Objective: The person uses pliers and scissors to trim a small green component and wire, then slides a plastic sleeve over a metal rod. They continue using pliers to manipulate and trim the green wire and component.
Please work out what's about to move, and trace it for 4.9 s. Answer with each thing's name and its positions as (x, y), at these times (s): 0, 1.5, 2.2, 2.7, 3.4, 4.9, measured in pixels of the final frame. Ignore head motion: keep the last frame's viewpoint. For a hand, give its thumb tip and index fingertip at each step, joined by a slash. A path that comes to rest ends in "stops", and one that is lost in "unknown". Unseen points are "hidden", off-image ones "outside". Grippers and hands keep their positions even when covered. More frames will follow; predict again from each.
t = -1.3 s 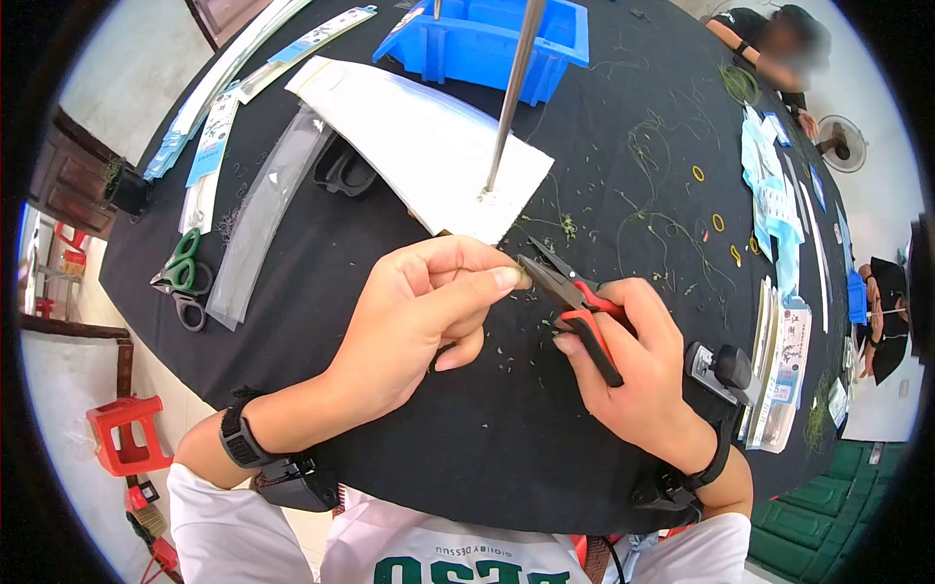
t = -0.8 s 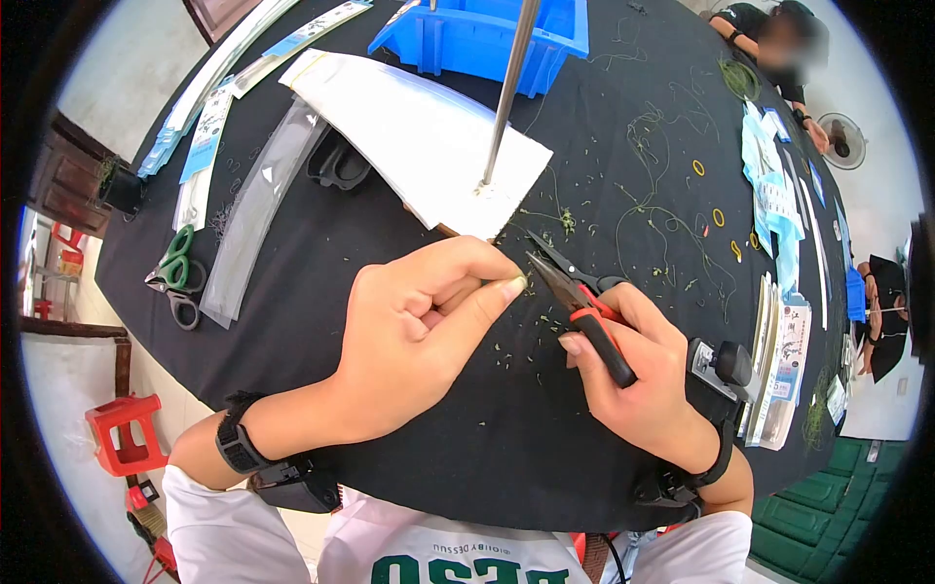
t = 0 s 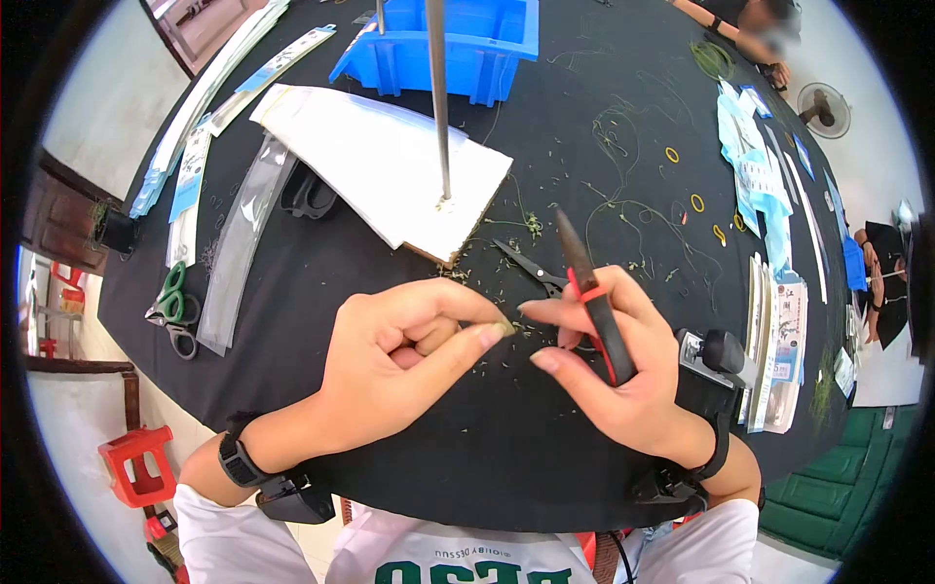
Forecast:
red and black needle-nose pliers: (592, 292) (584, 332) (571, 299) (561, 306) (558, 315) (507, 354)
black scissors: (544, 277) (544, 277) (544, 277) (544, 277) (544, 277) (587, 297)
thin green wire with small component: (510, 328) (526, 360) (524, 352) (515, 351) (520, 354) (474, 288)
left hand: (480, 330)/(486, 324) (497, 368)/(510, 348) (491, 357)/(498, 345) (489, 354)/(492, 347) (495, 358)/(495, 353) (454, 280)/(456, 288)
right hand: (543, 358)/(541, 316) (543, 372)/(556, 344) (535, 369)/(537, 346) (533, 370)/(531, 348) (535, 368)/(536, 340) (580, 365)/(586, 315)

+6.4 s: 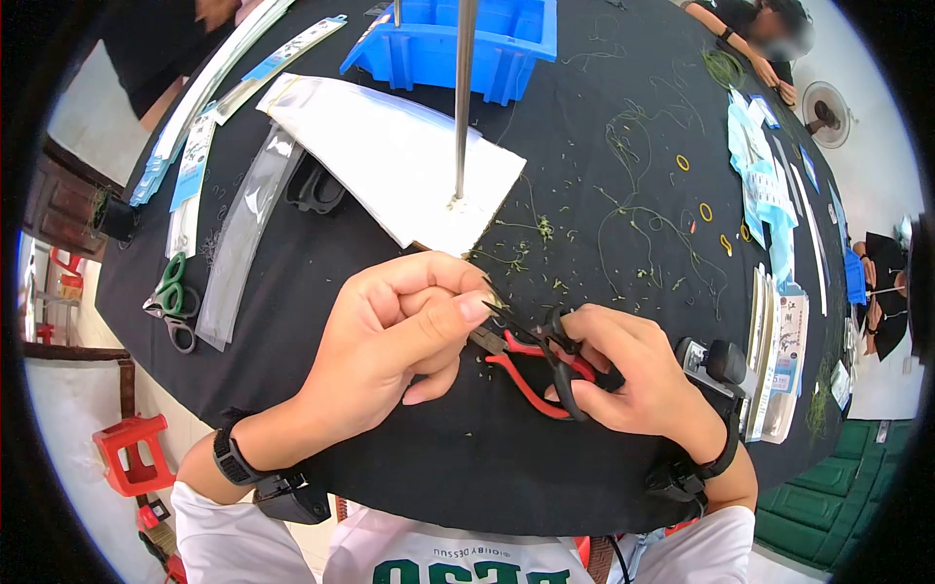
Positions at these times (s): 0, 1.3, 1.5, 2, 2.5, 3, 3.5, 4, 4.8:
black scissors: (546, 340) (566, 273) stops
thin green wire with small component: (492, 299) (534, 354) (537, 361) (458, 341) (370, 387) (344, 388) (472, 367) (500, 358) (519, 371)
left hand: (478, 297)/(482, 301) (496, 352)/(507, 338) (496, 362)/(509, 347) (403, 287)/(430, 307) (344, 418)/(341, 423) (318, 395)/(317, 397) (454, 382)/(484, 326) (474, 368)/(481, 356) (483, 378)/(500, 363)
right hand: (557, 392)/(566, 338) (550, 382)/(553, 351) (541, 382)/(542, 365) (513, 408)/(512, 404) (531, 301)/(532, 279) (502, 298)/(508, 287) (505, 350)/(505, 316) (523, 370)/(525, 346) (546, 381)/(551, 368)

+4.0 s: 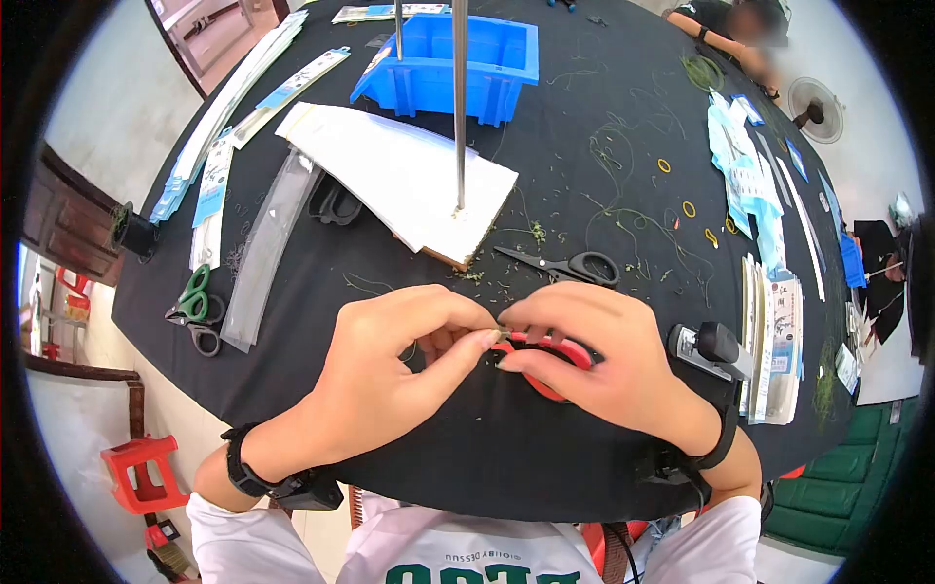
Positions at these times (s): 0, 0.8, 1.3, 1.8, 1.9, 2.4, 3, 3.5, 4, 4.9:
red and black needle-nose pliers: (522, 346) (522, 346) (522, 346) (537, 328) (562, 285) (569, 304) (572, 310) (545, 312) (551, 316) (556, 285)
thin green wire with small component: (501, 333) (518, 345) (517, 339) (491, 297) (497, 306) (527, 341) (528, 340) (527, 353) (524, 338) (521, 334)
left hand: (479, 344)/(485, 333) (487, 352)/(502, 340) (499, 337)/(505, 341) (475, 300)/(490, 309) (482, 308)/(494, 316) (502, 344)/(512, 337) (496, 354)/(504, 338) (484, 375)/(511, 344) (489, 356)/(509, 336) (492, 345)/(506, 325)
right hand: (521, 343)/(522, 321) (543, 355)/(545, 339) (538, 348)/(544, 323) (542, 356)/(555, 337) (552, 327)/(559, 325) (543, 356)/(551, 329) (549, 349)/(551, 322) (541, 362)/(540, 331) (546, 350)/(547, 322) (547, 350)/(554, 330)

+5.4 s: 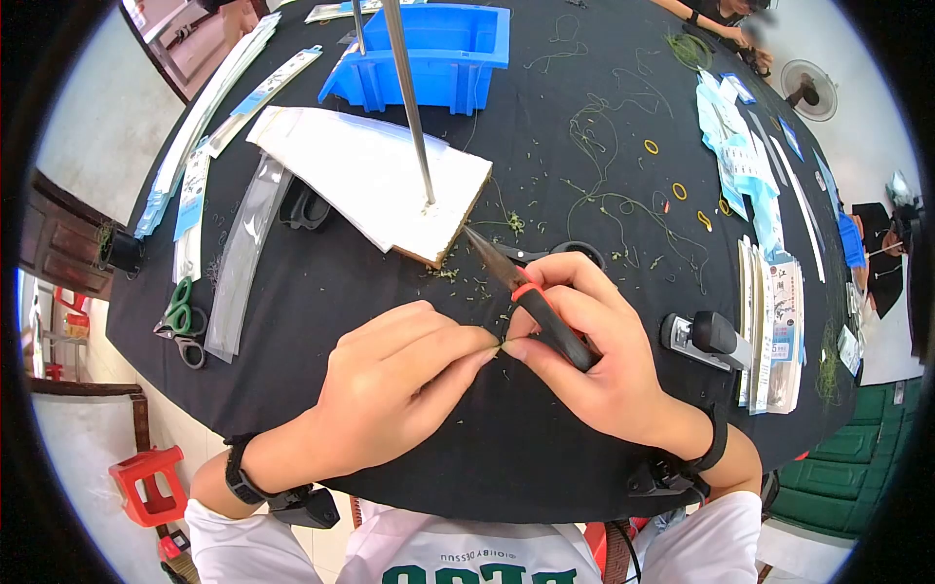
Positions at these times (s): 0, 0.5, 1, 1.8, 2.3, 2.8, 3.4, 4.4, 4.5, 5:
red and black needle-nose pliers: (526, 289) (548, 280) (524, 302) (527, 314) (557, 286) (521, 311) (524, 311) (520, 322) (520, 321) (558, 306)
thin green wire with small component: (500, 346) (461, 291) (443, 277) (458, 291) (485, 327) (438, 284) (437, 285) (444, 290) (442, 291) (497, 345)
left hand: (478, 352)/(485, 340) (440, 303)/(444, 294) (424, 290)/(424, 280) (435, 302)/(437, 293) (462, 331)/(471, 325) (418, 303)/(418, 287) (416, 300)/(423, 284) (423, 308)/(425, 294) (421, 308)/(424, 294) (476, 350)/(482, 346)
right hand: (517, 350)/(528, 329) (530, 326)/(533, 286) (523, 350)/(527, 312) (515, 348)/(536, 326) (525, 331)/(520, 297) (517, 361)/(523, 322) (522, 358)/(531, 320) (509, 367)/(524, 342) (510, 369)/(521, 351) (519, 350)/(514, 314)

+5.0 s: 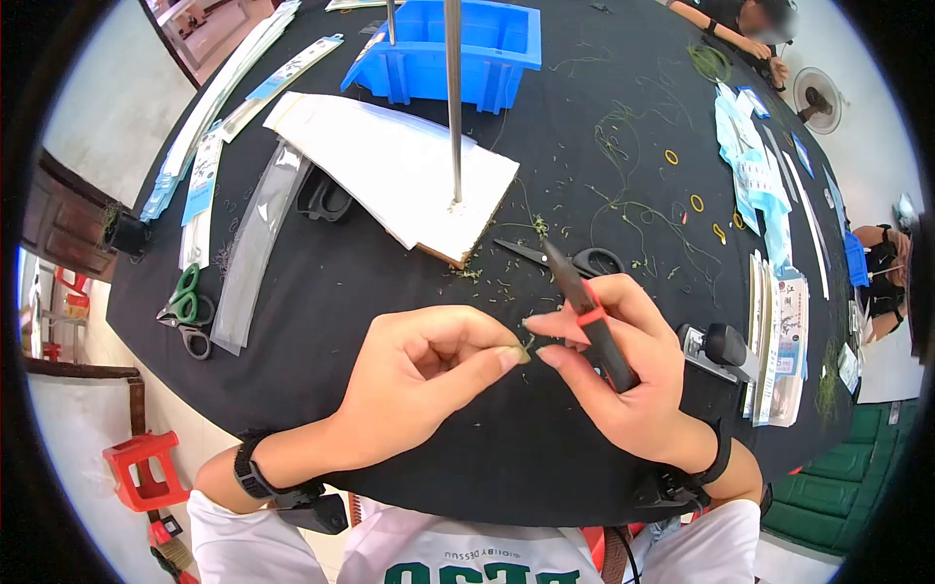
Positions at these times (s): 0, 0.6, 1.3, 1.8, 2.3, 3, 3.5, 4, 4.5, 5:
red and black needle-nose pliers: (589, 314) (563, 321) (535, 344) (531, 344) (533, 345) (537, 346) (535, 343) (524, 338) (527, 329) (579, 279)
thin green wire with small component: (526, 350) (526, 360) (465, 284) (481, 300) (483, 310) (490, 319) (492, 316) (487, 312) (485, 306) (495, 313)
left hand: (506, 354)/(510, 351) (512, 364)/(517, 361) (448, 294)/(459, 286) (461, 316)/(462, 309) (465, 326)/(465, 320) (470, 332)/(474, 322) (470, 326)/(474, 323) (473, 324)/(472, 321) (472, 320)/(469, 321) (479, 321)/(485, 323)
right hand: (547, 356)/(546, 320) (542, 357)/(553, 325) (532, 390)/(517, 359) (531, 389)/(509, 380) (532, 391)/(528, 402) (537, 390)/(532, 396) (536, 383)/(542, 401) (523, 386)/(523, 369) (529, 372)/(539, 385) (552, 349)/(548, 327)

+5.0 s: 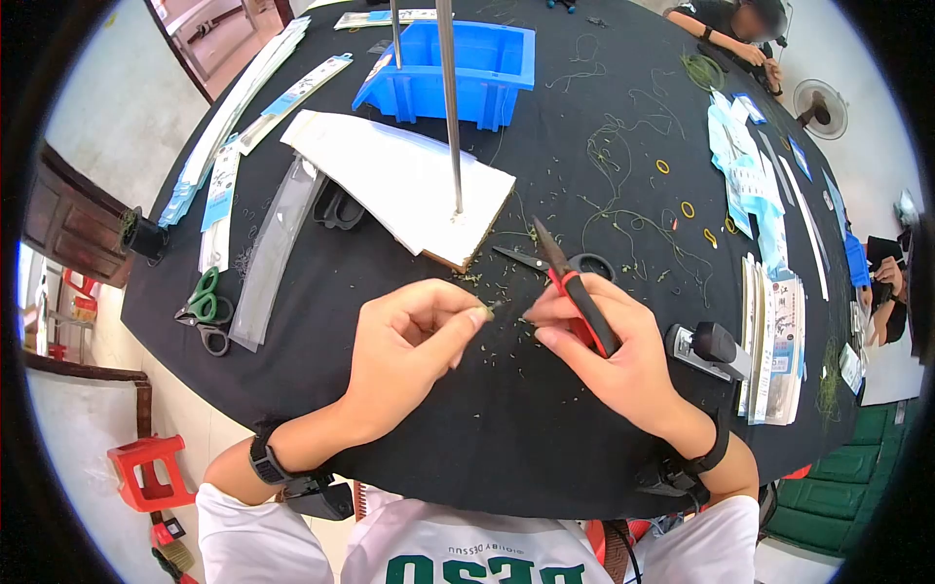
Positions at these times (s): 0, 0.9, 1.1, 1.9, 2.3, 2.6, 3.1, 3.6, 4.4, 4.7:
red and black needle-nose pliers: (565, 279) (556, 320) (567, 311) (544, 310) (541, 315) (541, 303) (551, 285) (528, 310) stops
thin green wire with small component: (491, 310) (517, 343) (509, 326) (512, 336) (512, 337) (512, 338) (499, 320) (465, 282) (478, 293) (471, 289)
left hand: (477, 316)/(482, 319) (501, 344)/(510, 346) (492, 339)/(491, 330) (484, 355)/(500, 333) (485, 355)/(501, 334) (485, 356)/(501, 334) (482, 334)/(486, 321) (451, 296)/(455, 292) (463, 306)/(467, 298) (456, 303)/(458, 297)
right hand: (542, 342)/(538, 322) (540, 341)/(531, 326) (541, 337)/(534, 318) (528, 346)/(534, 318) (529, 348)/(533, 319) (529, 347)/(535, 323) (534, 340)/(532, 320) (528, 352)/(535, 318) (523, 356)/(536, 335) (525, 348)/(534, 326)

